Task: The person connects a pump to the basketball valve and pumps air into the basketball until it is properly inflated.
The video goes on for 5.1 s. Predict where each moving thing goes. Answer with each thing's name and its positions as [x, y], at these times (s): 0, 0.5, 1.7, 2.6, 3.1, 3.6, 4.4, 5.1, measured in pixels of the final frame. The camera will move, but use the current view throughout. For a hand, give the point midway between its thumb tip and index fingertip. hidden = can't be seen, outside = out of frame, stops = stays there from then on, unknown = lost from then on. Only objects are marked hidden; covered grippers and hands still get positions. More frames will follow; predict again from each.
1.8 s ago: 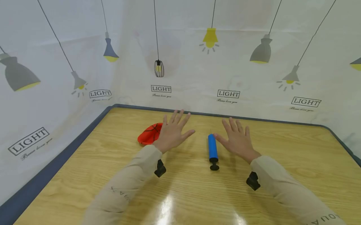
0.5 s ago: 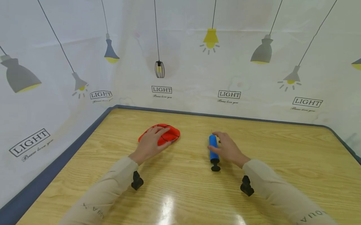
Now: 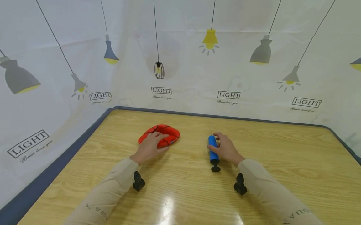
deflated red basketball: [160, 135] [160, 135] [160, 135] [160, 135] [158, 134] [157, 132] [165, 132] [167, 131]

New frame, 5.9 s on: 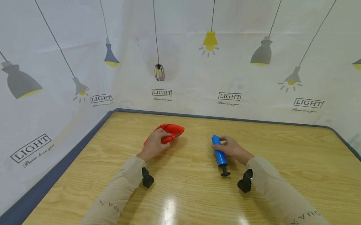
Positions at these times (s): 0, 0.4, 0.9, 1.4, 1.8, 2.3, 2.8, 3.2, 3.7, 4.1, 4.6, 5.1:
deflated red basketball: [166, 134] [165, 133] [166, 133] [167, 133] [171, 133] [177, 133] [183, 133] [185, 132] [189, 134] [190, 134] stops
blue hand pump: [219, 152] [220, 153] [221, 154] [223, 157] [224, 158] [227, 158] [230, 159] [227, 162] [226, 168] [226, 172] stops
left hand: [172, 138] [171, 137] [170, 139] [169, 137] [172, 136] [177, 136] [183, 137] [189, 137] [193, 139] [194, 139] [197, 143] [199, 143]
right hand: [215, 141] [216, 143] [216, 144] [216, 146] [215, 148] [216, 149] [215, 150] [213, 154] [212, 160] [212, 164] stops

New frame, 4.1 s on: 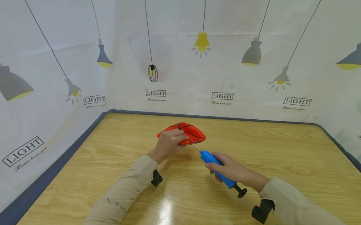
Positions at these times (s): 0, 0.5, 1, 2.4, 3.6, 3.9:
left hand: [188, 139] [191, 142] [192, 142] [195, 144] stops
right hand: [205, 162] [206, 162] [205, 161] [204, 158] stops

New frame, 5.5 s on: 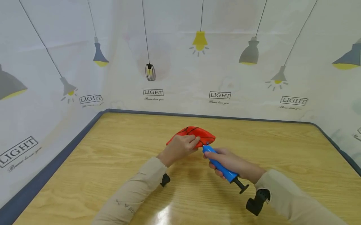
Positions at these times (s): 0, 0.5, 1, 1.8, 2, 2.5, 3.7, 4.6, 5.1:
deflated red basketball: [192, 137] [191, 137] [194, 136] [181, 127] [181, 127] [184, 131] [178, 129] [173, 133] [172, 133]
blue hand pump: [221, 164] [221, 162] [224, 168] [211, 152] [211, 152] [212, 155] [207, 151] [202, 150] [202, 149]
left hand: [199, 141] [197, 141] [201, 142] [191, 132] [190, 131] [192, 135] [211, 147] [208, 148] [207, 148]
right hand: [204, 154] [203, 151] [206, 153] [219, 157] [218, 160] [218, 161] [213, 156] [220, 159] [219, 161]

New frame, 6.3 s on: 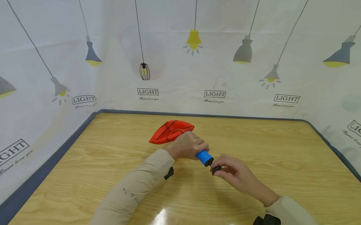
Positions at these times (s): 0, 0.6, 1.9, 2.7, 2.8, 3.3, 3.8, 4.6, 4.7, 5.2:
deflated red basketball: [172, 132] [165, 128] [172, 130] [171, 130] [169, 132] [174, 132] [180, 133] stops
blue hand pump: [200, 152] [193, 142] [194, 144] [192, 143] [192, 146] [194, 146] [197, 149] [195, 148] [192, 145] [196, 148]
left hand: [205, 148] [198, 139] [200, 141] [198, 142] [199, 144] [200, 144] [204, 148] [201, 144] [198, 142] [201, 145]
right hand: [213, 167] [226, 168] [224, 170] [227, 175] [226, 177] [221, 171] [215, 166] [213, 165] [215, 169] [216, 164]

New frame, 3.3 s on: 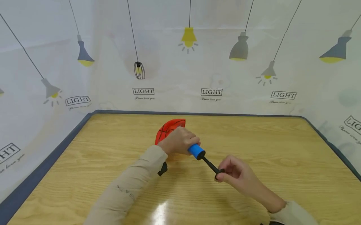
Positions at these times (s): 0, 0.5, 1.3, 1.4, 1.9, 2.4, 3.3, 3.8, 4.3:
blue hand pump: [191, 146] [194, 150] [191, 148] [189, 146] [193, 148] [191, 146] [194, 146] [187, 136] [192, 142]
left hand: [197, 144] [201, 147] [198, 144] [194, 142] [198, 145] [199, 144] [199, 142] [193, 134] [196, 138]
right hand: [218, 171] [212, 166] [210, 165] [211, 169] [213, 164] [225, 181] [214, 167] [227, 172] [214, 161]

